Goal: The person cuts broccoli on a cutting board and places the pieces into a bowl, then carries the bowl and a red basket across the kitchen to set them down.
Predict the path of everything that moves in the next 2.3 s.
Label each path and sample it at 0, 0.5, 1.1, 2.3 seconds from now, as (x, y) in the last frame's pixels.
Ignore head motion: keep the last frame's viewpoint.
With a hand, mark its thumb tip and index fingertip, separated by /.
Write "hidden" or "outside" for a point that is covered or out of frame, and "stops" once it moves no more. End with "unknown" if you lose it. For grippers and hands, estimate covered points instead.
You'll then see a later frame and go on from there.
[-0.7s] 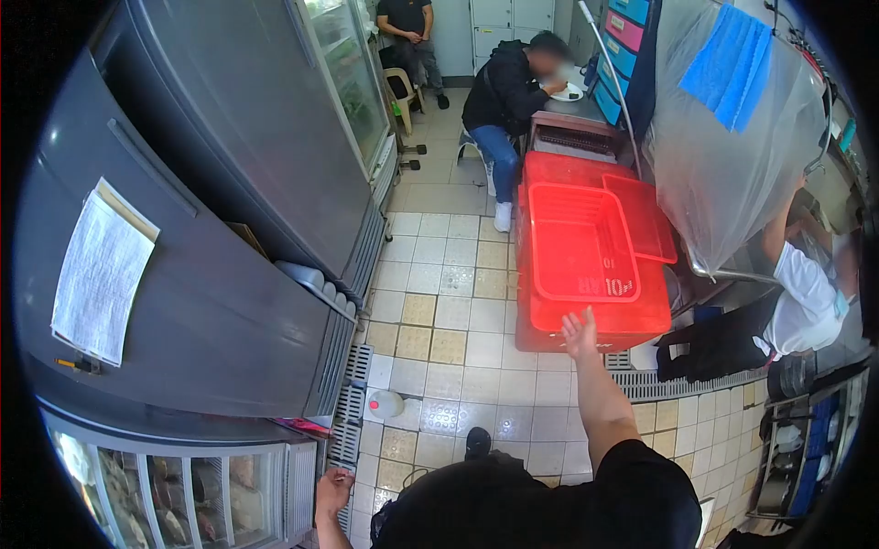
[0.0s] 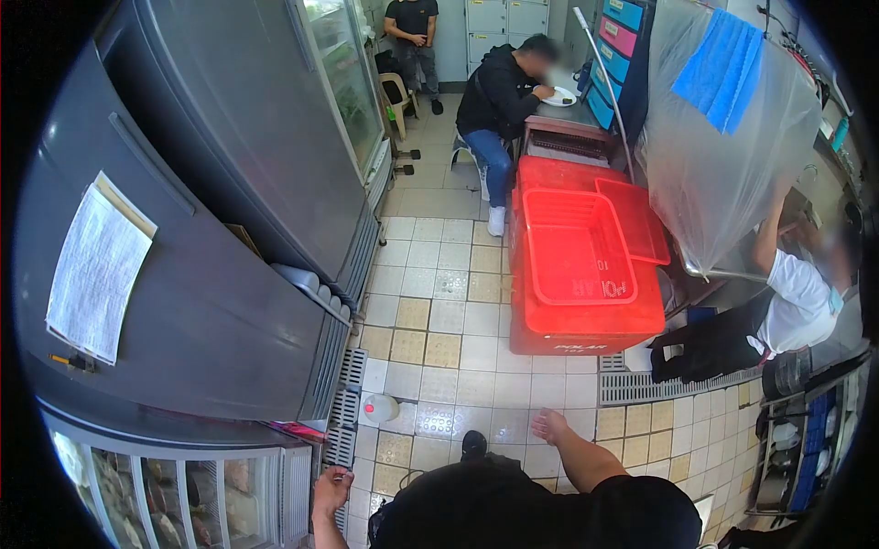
left hand: (351, 476)/(345, 474) (355, 477)/(348, 475) (358, 471)/(350, 469) (331, 540)/(329, 535)
right hand: (542, 408)/(539, 413) (539, 415)/(538, 418) (529, 365)/(522, 384) (402, 83)/(417, 168)

